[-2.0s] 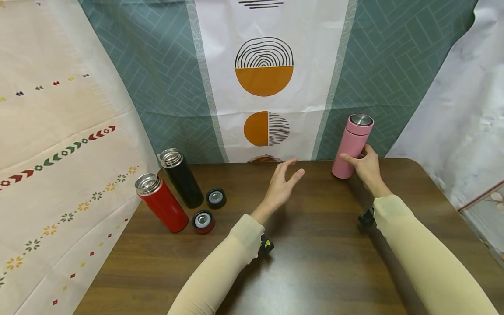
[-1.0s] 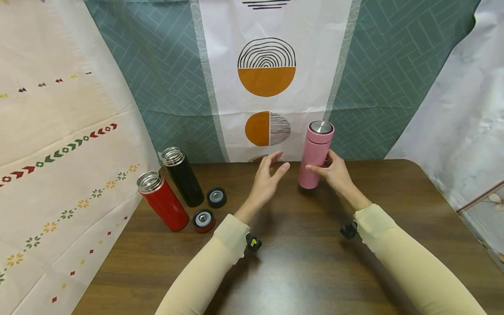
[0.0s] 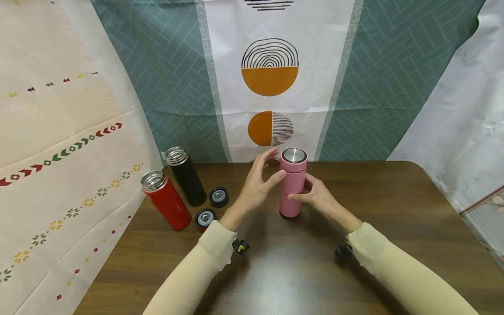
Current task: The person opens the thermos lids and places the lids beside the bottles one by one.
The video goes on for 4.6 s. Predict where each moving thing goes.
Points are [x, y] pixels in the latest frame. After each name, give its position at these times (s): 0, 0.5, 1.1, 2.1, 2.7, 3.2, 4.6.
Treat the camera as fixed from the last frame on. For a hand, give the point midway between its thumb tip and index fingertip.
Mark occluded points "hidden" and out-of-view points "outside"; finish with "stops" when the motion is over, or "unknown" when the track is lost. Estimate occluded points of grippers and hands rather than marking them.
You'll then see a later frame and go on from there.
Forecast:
pink thermos bottle: [291, 192] [290, 201] [288, 204] stops
pink thermos lid with steel top: [294, 159] [292, 168] [289, 171] stops
left hand: [279, 158] [282, 165] [286, 166] [290, 171] stops
right hand: [287, 185] [287, 194] stops

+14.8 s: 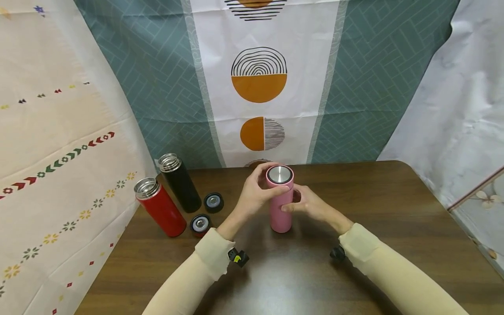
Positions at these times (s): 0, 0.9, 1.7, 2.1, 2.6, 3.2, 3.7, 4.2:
pink thermos lid with steel top: [280, 177] [280, 178] [280, 178] [279, 178] [280, 177] [280, 177] [278, 171] [265, 166]
left hand: [280, 176] [280, 177] [279, 177] [278, 178] [278, 177] [279, 177] [278, 170] [264, 163]

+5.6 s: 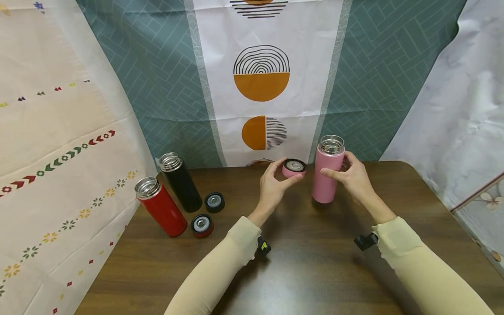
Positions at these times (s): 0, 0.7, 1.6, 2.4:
pink thermos bottle: [327, 173] [367, 161] [384, 168] [386, 171]
pink thermos lid with steel top: [294, 169] [322, 172] [344, 182] [347, 185]
left hand: [292, 166] [322, 170] [343, 180] [347, 184]
right hand: [327, 161] [370, 147] [385, 156] [389, 163]

